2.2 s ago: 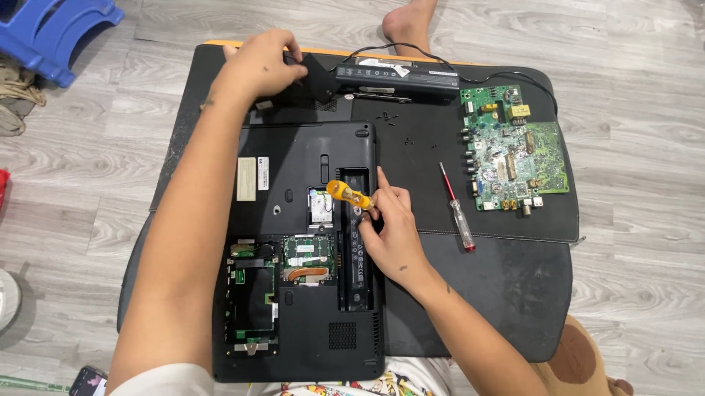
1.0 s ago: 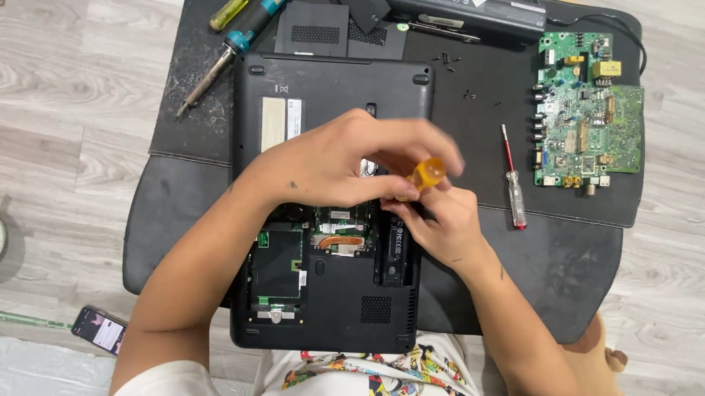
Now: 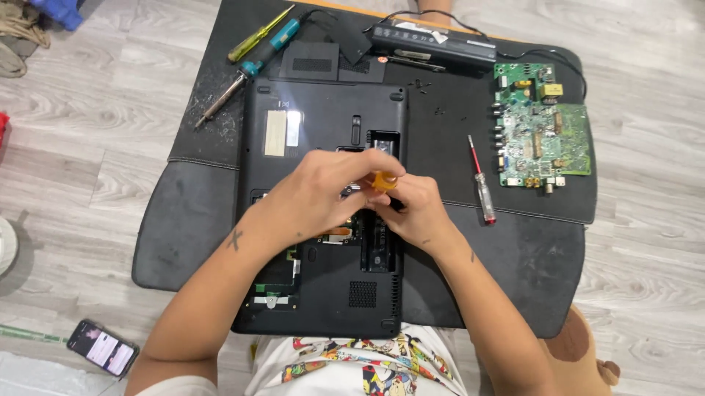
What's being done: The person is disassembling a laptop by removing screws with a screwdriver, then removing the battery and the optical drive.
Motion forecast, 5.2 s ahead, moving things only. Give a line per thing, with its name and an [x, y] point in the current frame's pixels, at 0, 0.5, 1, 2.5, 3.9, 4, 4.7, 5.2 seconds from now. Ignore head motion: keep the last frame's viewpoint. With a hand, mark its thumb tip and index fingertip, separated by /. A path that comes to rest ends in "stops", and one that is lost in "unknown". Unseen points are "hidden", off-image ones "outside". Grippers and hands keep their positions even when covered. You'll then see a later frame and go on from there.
left hand: [381, 199]/[399, 171] [379, 201]/[389, 178] [362, 194]/[362, 193] [373, 197]/[360, 200] [370, 198]/[356, 202] [371, 196]/[354, 202] [364, 192]/[345, 204] [349, 190]/[322, 195]
right hand: [371, 200]/[374, 193] [357, 198]/[372, 186] [365, 210]/[376, 149] [355, 187]/[361, 167] [375, 181]/[385, 185] [373, 180]/[380, 183] [367, 186]/[381, 187] [367, 185]/[369, 185]

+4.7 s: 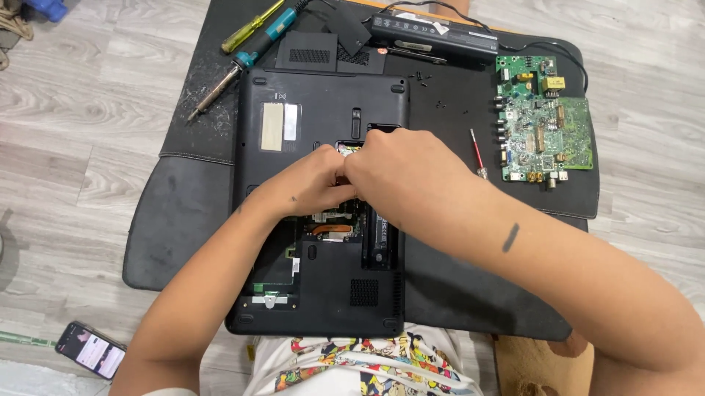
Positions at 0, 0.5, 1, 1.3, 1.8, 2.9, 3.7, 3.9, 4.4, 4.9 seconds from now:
orange-handled screwdriver: hidden hidden hidden [360, 172] [367, 179] [379, 185] [370, 186] [377, 181] [380, 180] [383, 185]
left hand: [365, 188]/[345, 200] [349, 185]/[321, 191] [348, 185]/[319, 188] [353, 193]/[348, 191] [370, 203]/[354, 187] [376, 202]/[362, 194] [399, 213]/[398, 157] [384, 202]/[400, 152] [394, 217]/[402, 169] [386, 212]/[386, 181]
right hand: [368, 181]/[383, 183] [368, 180]/[371, 181] [374, 173]/[369, 178] [352, 184]/[362, 169] [372, 195]/[353, 156] [361, 203]/[373, 179] [366, 200]/[373, 192] [372, 193]/[371, 191] [372, 196]/[369, 190] [367, 199]/[372, 193]

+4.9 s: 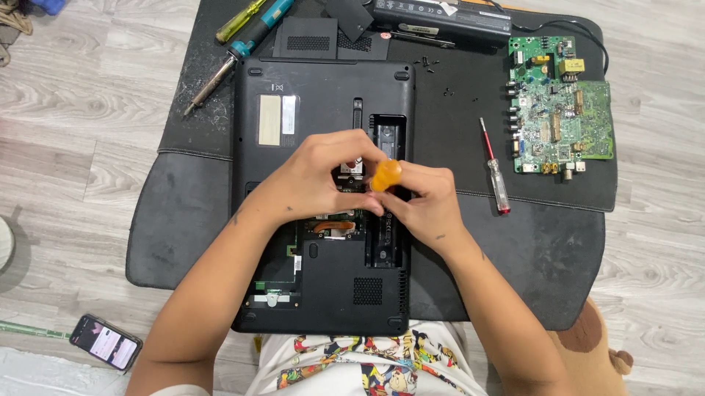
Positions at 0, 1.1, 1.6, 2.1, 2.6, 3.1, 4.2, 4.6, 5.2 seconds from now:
orange-handled screwdriver: [383, 179] [391, 171] [387, 188] [378, 178] [386, 170] [432, 143] [397, 99] [381, 98] [376, 93]
left hand: [386, 209]/[385, 176] [375, 186]/[381, 176] [371, 188]/[384, 176] [380, 196]/[395, 171] [364, 175]/[378, 136] [359, 168]/[377, 160] [361, 155]/[368, 94] [375, 127]/[409, 42] [377, 119]/[396, 86]
right hand: [367, 192]/[372, 187] [378, 186]/[381, 179] [366, 190]/[381, 190] [368, 194]/[370, 187] [372, 188]/[367, 180] [395, 177]/[392, 162] [379, 117]/[388, 116] [373, 129]/[386, 118] [374, 122]/[387, 123]

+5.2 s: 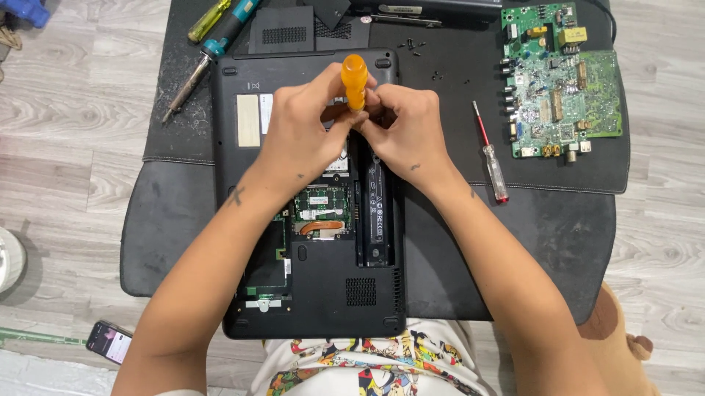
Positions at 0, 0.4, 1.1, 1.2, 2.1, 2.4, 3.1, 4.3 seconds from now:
left hand: [357, 117]/[371, 81] [365, 110]/[369, 79] [358, 126]/[361, 108] [357, 126]/[359, 110] [354, 123]/[350, 120] [354, 122]/[352, 119] [364, 125]/[346, 126] [364, 131]/[353, 55]
right hand: [358, 118]/[372, 119] [355, 111]/[368, 122] [339, 102]/[360, 77] [342, 107]/[367, 87] [348, 102]/[367, 97] [351, 103]/[369, 106] [341, 119]/[358, 85] [356, 122]/[358, 85]

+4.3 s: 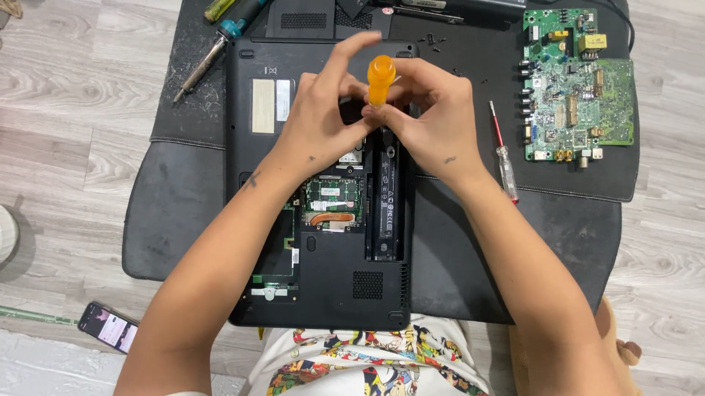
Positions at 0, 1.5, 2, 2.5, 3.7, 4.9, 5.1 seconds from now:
orange-handled screwdriver: [379, 85] [389, 74] [389, 81] [379, 83] [394, 81] [394, 76] [398, 91]
left hand: [378, 121]/[375, 41] [359, 112]/[375, 51] [365, 109]/[375, 64] [362, 122]/[381, 22] [398, 116]/[402, 74] [383, 113]/[395, 80] [384, 120]/[386, 89]
right hand: [373, 112]/[378, 73] [381, 110]/[369, 95] [364, 117]/[373, 108] [379, 118]/[366, 106] [378, 128]/[377, 107] [376, 128]/[369, 104] [381, 119]/[380, 98]

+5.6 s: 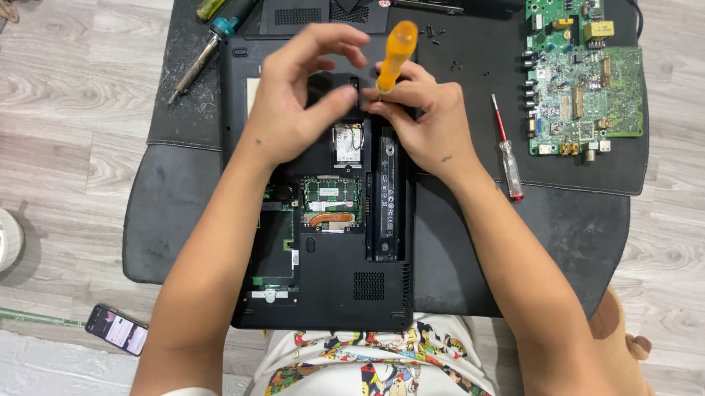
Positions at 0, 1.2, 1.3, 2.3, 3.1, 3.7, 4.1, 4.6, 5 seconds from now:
orange-handled screwdriver: [393, 63] [462, 30] [478, 34] [407, 115] [394, 101] [406, 106] [416, 111] [409, 113] [409, 109]
left hand: [352, 100]/[362, 45] [347, 96]/[363, 79] [354, 103]/[370, 90] [390, 145]/[399, 106] [392, 136]/[402, 98] [395, 147]/[398, 80] [389, 141]/[400, 103] [386, 145]/[383, 130] [387, 146]/[387, 127]
right hand: [374, 110]/[365, 98] [422, 85]/[413, 63] [433, 87]/[427, 70] [395, 145]/[394, 118] [393, 144]/[396, 131] [388, 143]/[397, 97] [384, 130]/[397, 112] [389, 138]/[393, 122] [379, 142]/[395, 110]

